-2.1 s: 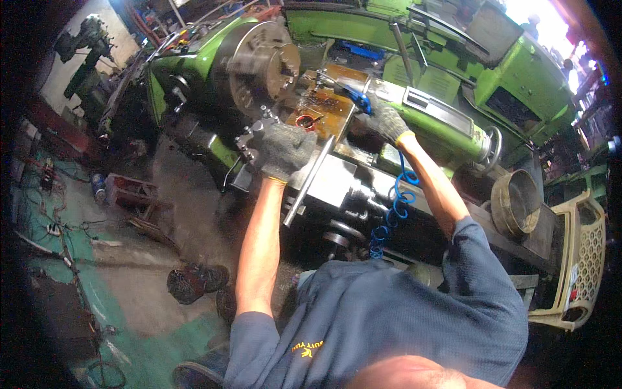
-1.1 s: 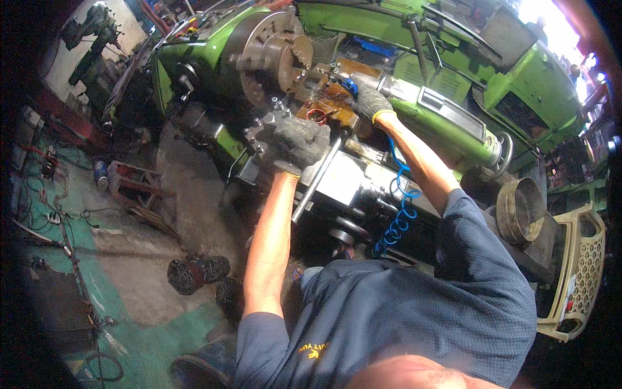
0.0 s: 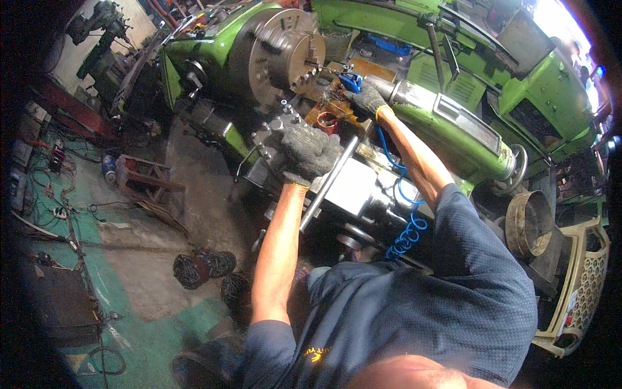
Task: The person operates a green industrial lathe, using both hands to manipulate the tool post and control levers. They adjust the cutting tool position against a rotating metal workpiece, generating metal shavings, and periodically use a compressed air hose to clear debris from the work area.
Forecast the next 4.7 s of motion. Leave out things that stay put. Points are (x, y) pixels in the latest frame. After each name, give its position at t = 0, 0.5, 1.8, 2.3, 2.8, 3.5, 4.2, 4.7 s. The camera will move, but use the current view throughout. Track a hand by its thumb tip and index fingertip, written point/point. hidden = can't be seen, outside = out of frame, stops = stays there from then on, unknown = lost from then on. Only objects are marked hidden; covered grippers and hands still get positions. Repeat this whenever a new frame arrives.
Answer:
blue air blow gun: (351, 82) (345, 81) (493, 207) stops
small oil brush: hidden hidden hidden (338, 112) (326, 110) (330, 108) (332, 76) (340, 69)
left hand: (335, 138)/(322, 150) (328, 141)/(315, 150) (326, 142)/(320, 144) (338, 153)/(327, 155) (346, 162)/(343, 157) (350, 168)/(345, 165) (286, 165)/(286, 147) (231, 198)/(231, 193)
right hand: (344, 95)/(347, 92) (339, 98)/(347, 88) (485, 206)/(492, 210) (464, 209)/(473, 206) (343, 117)/(352, 116) (355, 112)/(360, 114) (354, 83)/(359, 82) (358, 72)/(364, 73)

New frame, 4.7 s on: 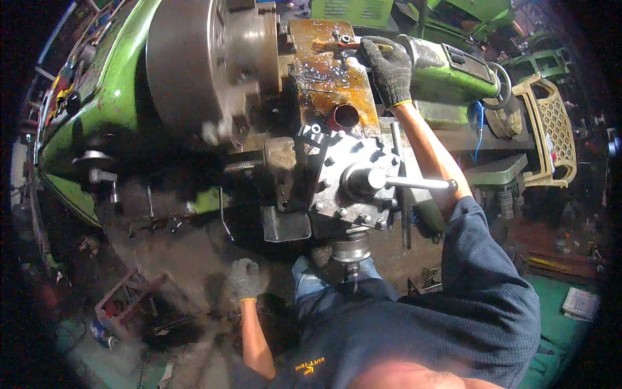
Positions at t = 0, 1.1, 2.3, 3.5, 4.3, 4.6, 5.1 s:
small oil brush: (348, 46) (368, 108) stops
thin bent metal control lever: (223, 214) (213, 208) (236, 195) (236, 195) hidden hidden hidden
green lathe tailstock: (450, 72) (450, 72) (432, 84) (431, 80) (446, 76) stops
left hand: (255, 265)/(249, 260) (217, 229)/(214, 227) (360, 216)/(350, 193) (358, 220)/(354, 199) (369, 170)/(366, 151) (376, 166)/(366, 157) (363, 155)/(358, 146)
right hand: (365, 44)/(365, 41) (449, 117)/(451, 114) (461, 127)/(461, 125) (456, 123)/(455, 122) (430, 255)/(430, 250) (419, 279)/(419, 279) (438, 232)/(437, 232)

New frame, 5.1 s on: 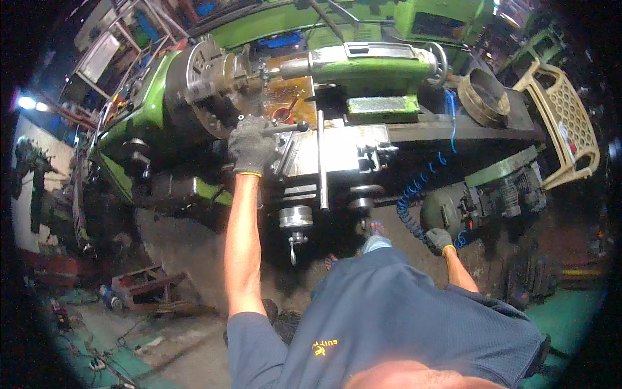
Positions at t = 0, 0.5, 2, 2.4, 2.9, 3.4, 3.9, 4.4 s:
left hand: (269, 131)/(265, 125) (254, 137)/(244, 135) (246, 139)/(233, 147) (242, 144)/(229, 148) (247, 143)/(231, 148) (249, 141)/(234, 147) (252, 140)/(239, 149) (250, 143)/(237, 153)
right hand: (426, 234)/(429, 236) (439, 154)/(440, 150) (425, 110)/(427, 104) (427, 110)/(425, 105) (427, 111)/(428, 107) (426, 115)/(431, 115) (429, 109)/(427, 101) (429, 107)/(428, 102)

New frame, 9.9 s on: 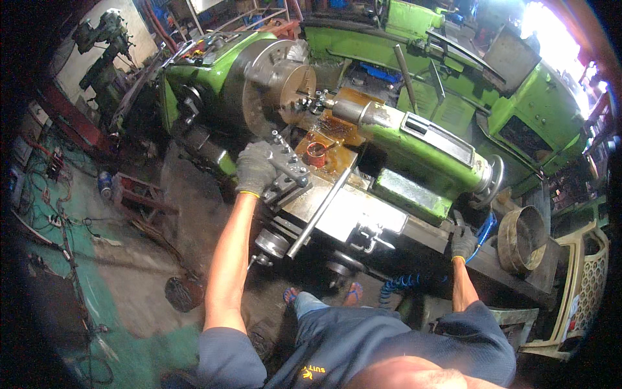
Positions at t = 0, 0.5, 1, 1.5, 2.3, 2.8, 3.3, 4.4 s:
left hand: (275, 157)/(266, 155) (292, 158)/(283, 153) (293, 161)/(288, 152) (229, 207)/(227, 200) (230, 175)/(229, 180) (236, 176)/(232, 179) stops
right hand: (457, 226)/(461, 218) (373, 214)/(378, 209) (341, 194)/(345, 190) (344, 201)/(350, 193) (358, 221)/(364, 210) (354, 216)/(360, 210) stops

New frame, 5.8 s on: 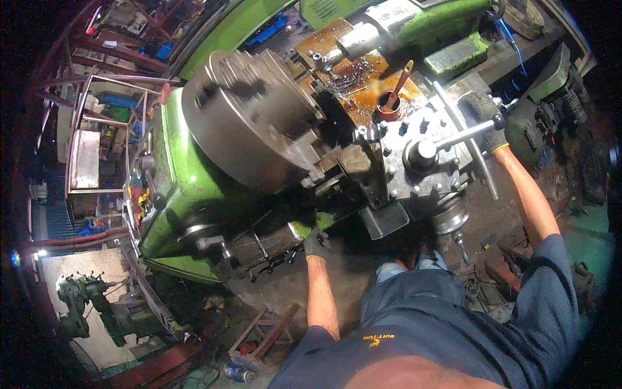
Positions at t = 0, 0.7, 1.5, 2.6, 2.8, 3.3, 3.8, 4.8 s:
thin bent metal control lever: (317, 222) (314, 221) (315, 221) (322, 225) (322, 226) (327, 229) (328, 229) (367, 249)
left hand: (317, 227)/(318, 232) (317, 226)/(318, 232) (316, 226)/(318, 232) (338, 244)/(339, 244) (335, 244)/(339, 247) (347, 247)/(346, 249) (339, 241)/(331, 235) (397, 174)/(387, 164)

